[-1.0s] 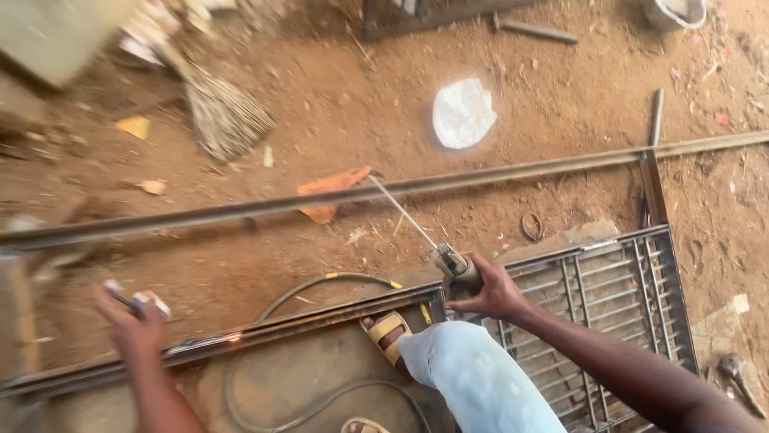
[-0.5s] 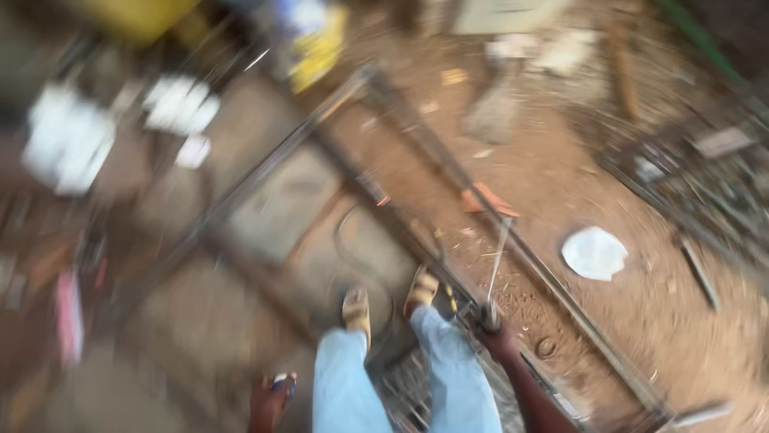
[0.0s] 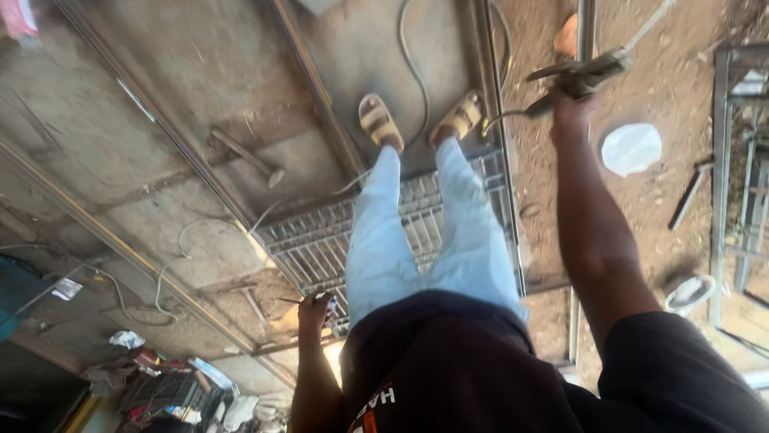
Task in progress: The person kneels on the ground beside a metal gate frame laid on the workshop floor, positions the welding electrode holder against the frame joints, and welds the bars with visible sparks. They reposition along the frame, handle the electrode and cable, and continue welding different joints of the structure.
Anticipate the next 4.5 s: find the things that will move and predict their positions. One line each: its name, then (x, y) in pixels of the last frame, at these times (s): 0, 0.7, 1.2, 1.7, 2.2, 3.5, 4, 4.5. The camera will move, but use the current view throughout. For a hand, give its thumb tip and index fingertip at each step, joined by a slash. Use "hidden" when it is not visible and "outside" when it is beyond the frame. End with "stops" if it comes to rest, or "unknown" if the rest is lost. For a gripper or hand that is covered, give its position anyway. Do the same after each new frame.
welding electrode holder with rod and cable: (585, 77) (527, 180) (485, 154) (347, 128) outside hidden hidden hidden
small blue, white and dark item (welding glasses): (321, 300) (314, 313) (289, 340) (265, 305) (324, 283) (209, 137) (187, 87) (191, 98)
left hand: (335, 288)/(331, 294) (319, 304)/(315, 304) (304, 330)/(301, 326) (260, 294)/(263, 292) (310, 276)/(317, 273) (201, 142)/(207, 141) (181, 90)/(186, 82) (183, 97)/(186, 93)
right hand: (552, 80)/(567, 63) (498, 176)/(512, 162) (460, 150)/(474, 139) (331, 142)/(339, 121) outside unknown

